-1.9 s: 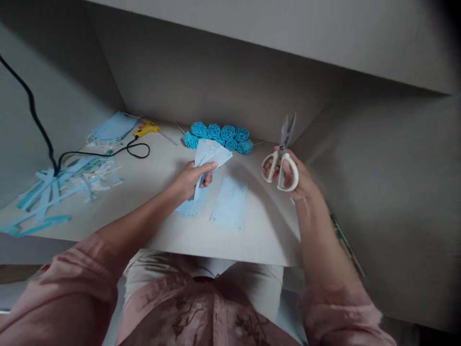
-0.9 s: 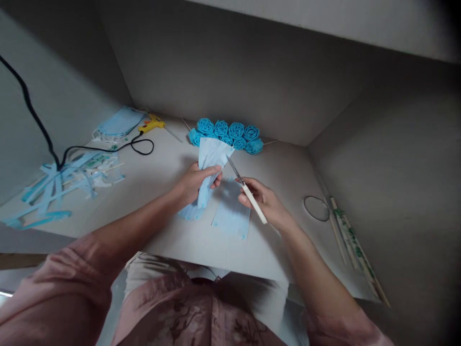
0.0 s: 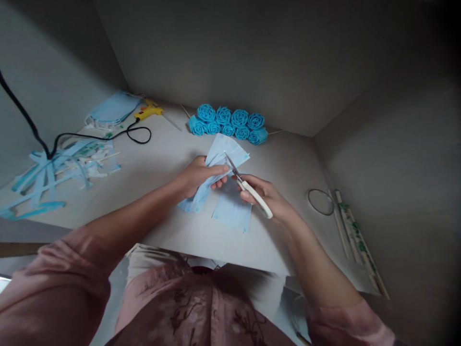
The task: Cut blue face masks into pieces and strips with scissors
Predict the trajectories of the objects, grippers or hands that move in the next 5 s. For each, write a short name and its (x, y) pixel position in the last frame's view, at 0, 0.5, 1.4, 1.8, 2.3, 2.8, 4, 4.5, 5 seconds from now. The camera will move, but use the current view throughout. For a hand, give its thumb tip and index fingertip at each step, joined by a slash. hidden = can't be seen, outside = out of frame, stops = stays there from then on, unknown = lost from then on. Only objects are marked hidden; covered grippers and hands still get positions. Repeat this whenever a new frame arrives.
white-handled scissors: (246, 185) (245, 185) (259, 182) (277, 176) (296, 183) stops
blue face mask piece: (221, 161) (222, 162) (212, 155) (214, 161) (225, 173) (230, 193) (227, 198) (225, 188) (240, 172)
left hand: (230, 169)/(226, 174) (232, 170)/(226, 176) (222, 160)/(220, 165) (224, 160)/(224, 159) (229, 163)/(232, 163) (232, 165)/(236, 166) (232, 171)/(228, 175) (219, 150)/(219, 156) (187, 110)/(186, 118)
right hand: (238, 195)/(233, 183) (236, 193)/(231, 184) (252, 188)/(252, 166) (277, 180)/(283, 168) (228, 172)/(233, 180) (233, 177)/(231, 175) (234, 178)/(235, 183) (235, 177)/(236, 182) (253, 164)/(253, 169)

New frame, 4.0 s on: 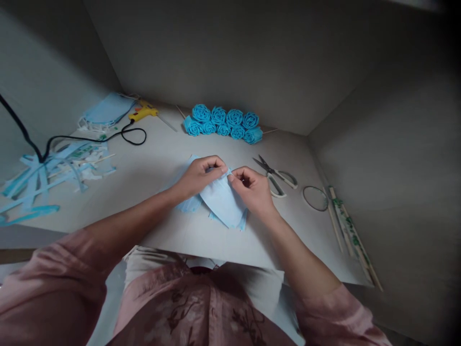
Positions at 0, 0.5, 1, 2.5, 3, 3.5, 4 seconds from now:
blue face mask piece: (223, 197) (221, 187) (235, 170) (244, 170) (248, 169) (253, 165) (252, 165)
thin white nose wire strip: hidden hidden (171, 108) hidden (175, 133) (171, 153) (169, 154)
left hand: (227, 169)/(223, 174) (214, 150)/(214, 156) (180, 111)/(180, 118) unknown
right hand: (230, 177)/(231, 182) (230, 176)/(231, 180) (248, 163)/(248, 167) (253, 159)/(253, 164) (258, 157)/(258, 164) (265, 154)/(263, 160) (263, 154)/(262, 160)

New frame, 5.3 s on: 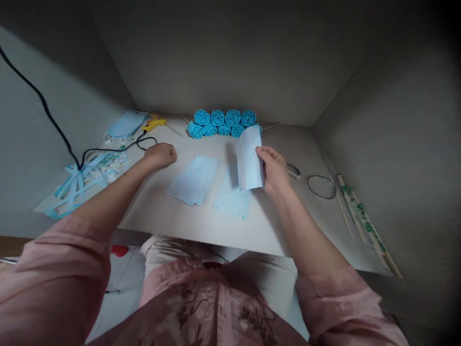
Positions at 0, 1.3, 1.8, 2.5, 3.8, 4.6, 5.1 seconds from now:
blue face mask piece: (249, 158) (259, 154) (223, 190) (222, 196) stops
blue face mask piece: (194, 179) (194, 179) (194, 179) (194, 179) (205, 148) (203, 170) (216, 180)
right hand: (257, 147)/(258, 153) (265, 141)/(268, 135) (240, 179)/(257, 158) (218, 164)/(230, 175) (215, 149)/(221, 158) (219, 156)/(225, 167) (225, 153)/(232, 168)

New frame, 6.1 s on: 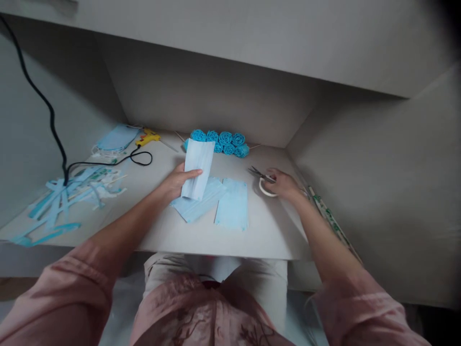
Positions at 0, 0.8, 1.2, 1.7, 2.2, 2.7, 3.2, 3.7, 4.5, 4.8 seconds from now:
white-handled scissors: (265, 180) (231, 166) (231, 170) (242, 177) (234, 187) (232, 188) (232, 189) (233, 189) (256, 179) (260, 179)
blue face mask piece: (197, 169) (207, 176) (209, 177) (200, 165) (205, 172) (209, 176) (208, 176) (208, 176) (198, 166) (217, 171)
left hand: (204, 172)/(200, 165) (214, 182)/(213, 179) (214, 185)/(213, 185) (207, 170)/(202, 173) (212, 176)/(208, 177) (214, 182)/(212, 182) (213, 182)/(212, 181) (214, 182)/(211, 184) (207, 170)/(201, 168) (226, 174)/(221, 172)
right hand: (265, 180)/(267, 170) (221, 169)/(224, 162) (219, 174)/(219, 165) (233, 182)/(231, 176) (225, 196)/(223, 187) (223, 198)/(219, 190) (224, 197)/(218, 190) (225, 197)/(217, 190) (254, 178)/(255, 174) (231, 178)/(224, 179)

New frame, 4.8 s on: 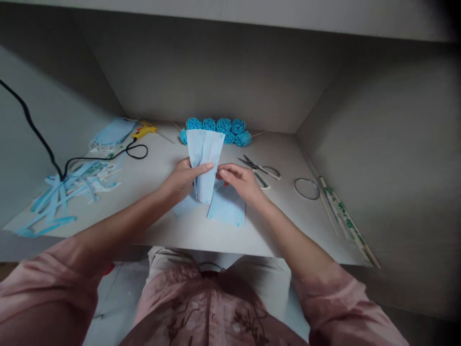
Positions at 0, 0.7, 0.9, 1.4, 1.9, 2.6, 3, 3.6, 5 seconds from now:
blue face mask piece: (205, 162) (222, 171) (227, 172) (225, 184) (221, 182) (241, 156) (244, 159) (243, 160) (224, 194)
blue face mask piece: (187, 204) (187, 204) (187, 204) (187, 204) (187, 204) (187, 204) (187, 204) (187, 204) (183, 182)
thin white nose wire strip: hidden hidden hidden hidden hidden (174, 123) (178, 159) (180, 160) hidden
left hand: (215, 166)/(212, 164) (216, 148)/(207, 131) (224, 157)/(225, 152) (226, 166)/(221, 167) (215, 160)/(217, 165) (178, 122)/(179, 126) (173, 158)/(174, 161) (178, 162)/(179, 156) (190, 171)/(192, 167)
right hand: (221, 171)/(216, 171) (228, 168)/(228, 171) (229, 169)/(229, 173) (227, 170)/(227, 174) (224, 174)/(224, 177) (249, 154)/(246, 159) (252, 153)/(251, 160) (251, 154)/(250, 158) (239, 189)/(236, 183)

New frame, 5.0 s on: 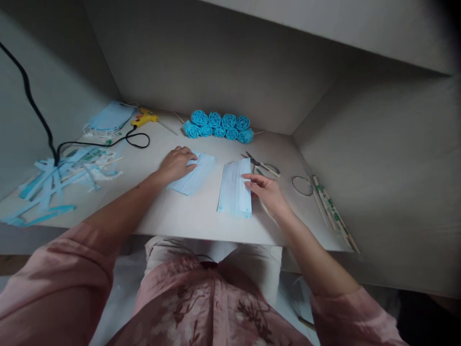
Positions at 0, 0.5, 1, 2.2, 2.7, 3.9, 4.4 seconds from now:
white-handled scissors: (260, 166) (260, 166) (260, 166) (276, 148) (229, 148) (229, 171) (229, 171)
blue face mask piece: (194, 174) (194, 174) (189, 169) (199, 141) (197, 143) (206, 142) (206, 144)
left hand: (195, 164)/(196, 160) (195, 164)/(196, 160) (196, 153)/(191, 136) (205, 158)/(200, 158) (210, 165)/(205, 165) stops
right hand: (246, 183)/(242, 178) (229, 165)/(230, 169) (209, 154)/(214, 156) (266, 148)/(263, 145) (213, 154)/(220, 145) (219, 181)/(219, 174) (219, 181)/(218, 174)

